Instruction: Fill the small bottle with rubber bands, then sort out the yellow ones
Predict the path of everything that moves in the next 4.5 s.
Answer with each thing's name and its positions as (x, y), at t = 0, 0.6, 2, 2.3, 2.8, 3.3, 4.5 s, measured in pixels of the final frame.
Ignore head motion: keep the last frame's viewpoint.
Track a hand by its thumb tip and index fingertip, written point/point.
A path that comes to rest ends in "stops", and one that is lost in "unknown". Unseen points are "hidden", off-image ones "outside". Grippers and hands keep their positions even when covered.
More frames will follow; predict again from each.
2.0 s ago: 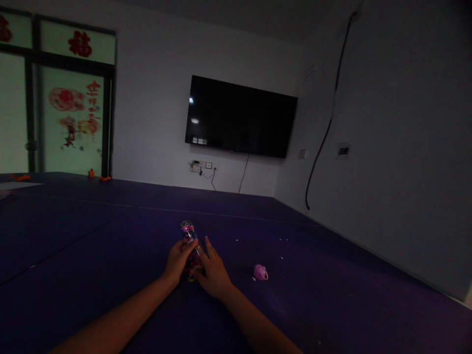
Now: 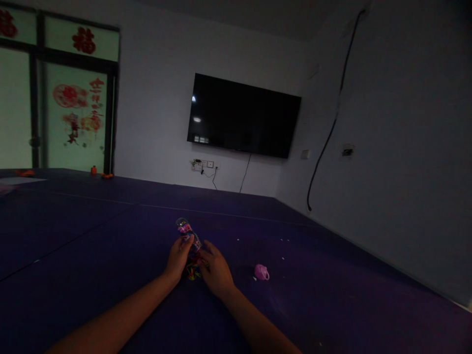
small clear plastic bottle: (188, 236) (189, 237) (190, 236) (188, 234) (185, 235) (198, 240) (192, 236)
left hand: (195, 236)/(195, 240) (195, 235)/(194, 240) (197, 238)/(192, 237) (196, 237)/(190, 235) (193, 235)/(192, 235) (203, 244)/(202, 243) (198, 240)/(194, 238)
right hand: (201, 265)/(195, 250) (202, 264)/(196, 253) (196, 270)/(192, 261) (198, 266)/(195, 257) (200, 267)/(196, 245) (197, 272)/(198, 243) (197, 272)/(191, 252)

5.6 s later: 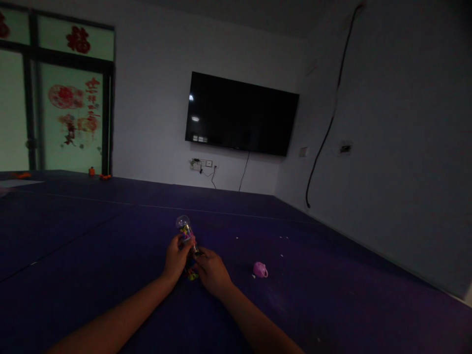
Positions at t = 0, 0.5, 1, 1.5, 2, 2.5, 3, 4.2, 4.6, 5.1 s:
right hand: (197, 267)/(189, 263) (201, 262)/(196, 254) (209, 261)/(202, 244) (205, 261)/(194, 252) (198, 270)/(193, 241) (199, 271)/(195, 242) (200, 270)/(192, 250) (206, 266)/(200, 244) (208, 264)/(195, 251) (205, 270)/(193, 243)

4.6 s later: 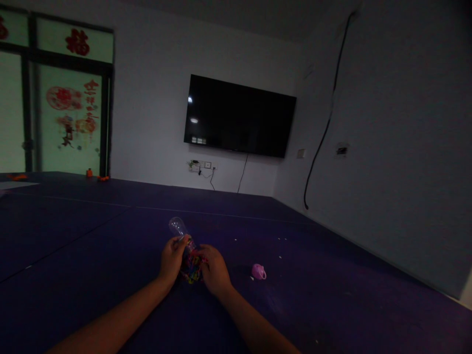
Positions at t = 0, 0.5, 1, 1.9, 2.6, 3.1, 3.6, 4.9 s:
small clear plastic bottle: (182, 235) (185, 237) (191, 237) (187, 233) (188, 234) (193, 235) (197, 238) (240, 259)
left hand: (188, 236)/(186, 239) (190, 236)/(190, 243) (198, 243)/(194, 246) (194, 240)/(187, 235) (194, 242)/(190, 233) (194, 241)/(194, 239) (199, 245)/(200, 241) (210, 276)/(214, 275)
right hand: (206, 266)/(193, 254) (203, 273)/(191, 245) (201, 274)/(192, 244) (202, 270)/(188, 257) (204, 262)/(194, 254) (195, 265)/(197, 242) (204, 257)/(205, 240) (235, 235)/(239, 238)

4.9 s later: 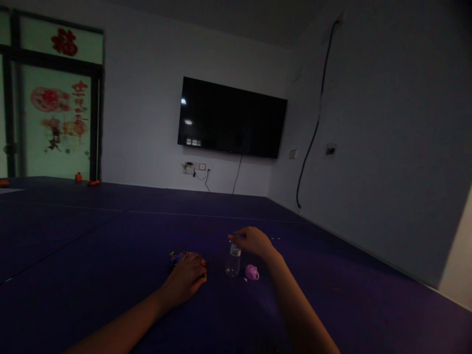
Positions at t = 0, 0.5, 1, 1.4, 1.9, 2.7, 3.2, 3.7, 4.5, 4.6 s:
small clear plastic bottle: (234, 261) (229, 263) (248, 332) (220, 254) (219, 255) (221, 258) (219, 257) stops
pink bottle cap with loop: (251, 272) (251, 272) (244, 271) (234, 235) (234, 243) stops
left hand: (204, 279)/(208, 278) (208, 283)/(213, 272) (227, 331)/(248, 306) (211, 274)/(211, 253) (212, 274)/(213, 254) (211, 276)/(213, 255) (211, 274)/(213, 254) stops
right hand: (229, 237)/(232, 240) (249, 275)/(248, 266) (239, 277)/(234, 269) (233, 242)/(228, 235) (236, 253)/(222, 239) (233, 256)/(224, 236) (225, 242)/(225, 224) (230, 231)/(228, 225) (227, 245)/(229, 252) (226, 243)/(230, 251)

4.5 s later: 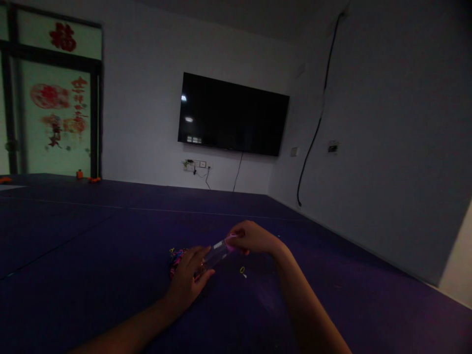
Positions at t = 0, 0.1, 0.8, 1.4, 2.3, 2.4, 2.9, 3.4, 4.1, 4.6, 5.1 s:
small clear plastic bottle: (216, 254) (216, 254) (218, 246) (264, 251) stops
pink bottle cap with loop: (232, 242) (232, 242) (236, 233) (266, 233) stops
bunch of colorful rubber bands: (181, 262) (181, 262) (181, 262) (181, 262) (181, 262) (181, 262) (181, 262) (191, 268) (188, 263) stops
yellow rubber band: (242, 269) (242, 269) (242, 269) (242, 269) (242, 269) (242, 269) (237, 269) (213, 255) hidden hidden hidden
left hand: (210, 268)/(211, 249) (210, 268)/(211, 249) (210, 269)/(209, 245) (210, 273)/(215, 266) (211, 273)/(208, 281) (215, 282)/(204, 293) (222, 300)/(210, 298) (196, 254)/(198, 261) (176, 283)/(179, 290) (176, 292)/(181, 294) (176, 294)/(184, 289)
right hand: (227, 243)/(229, 249) (226, 240)/(230, 248) (230, 240)/(232, 238) (261, 237)/(266, 239) (249, 231)/(248, 230) (244, 246)/(240, 248) (244, 269)/(236, 267) (218, 256)/(213, 256) (203, 297)/(188, 298) (201, 291)/(192, 291) (213, 278)/(204, 274)

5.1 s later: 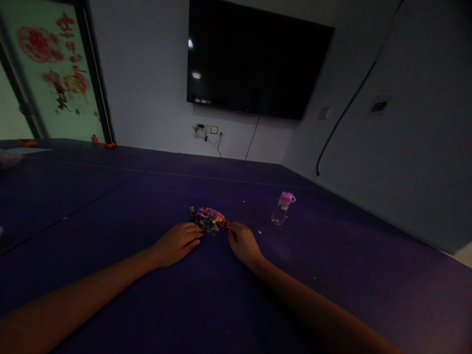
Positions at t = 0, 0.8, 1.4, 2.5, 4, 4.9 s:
yellow rubber band: hidden hidden (205, 254) (199, 276) stops
left hand: (200, 242)/(206, 238) (199, 241)/(204, 242) (195, 237)/(198, 240) (203, 249)/(212, 236) (199, 244)/(203, 227) (198, 243)/(203, 222)
right hand: (231, 232)/(222, 229) (233, 230)/(227, 229) (210, 258)/(202, 263) (214, 245)/(210, 237) (221, 236)/(214, 229) (222, 236)/(215, 232)

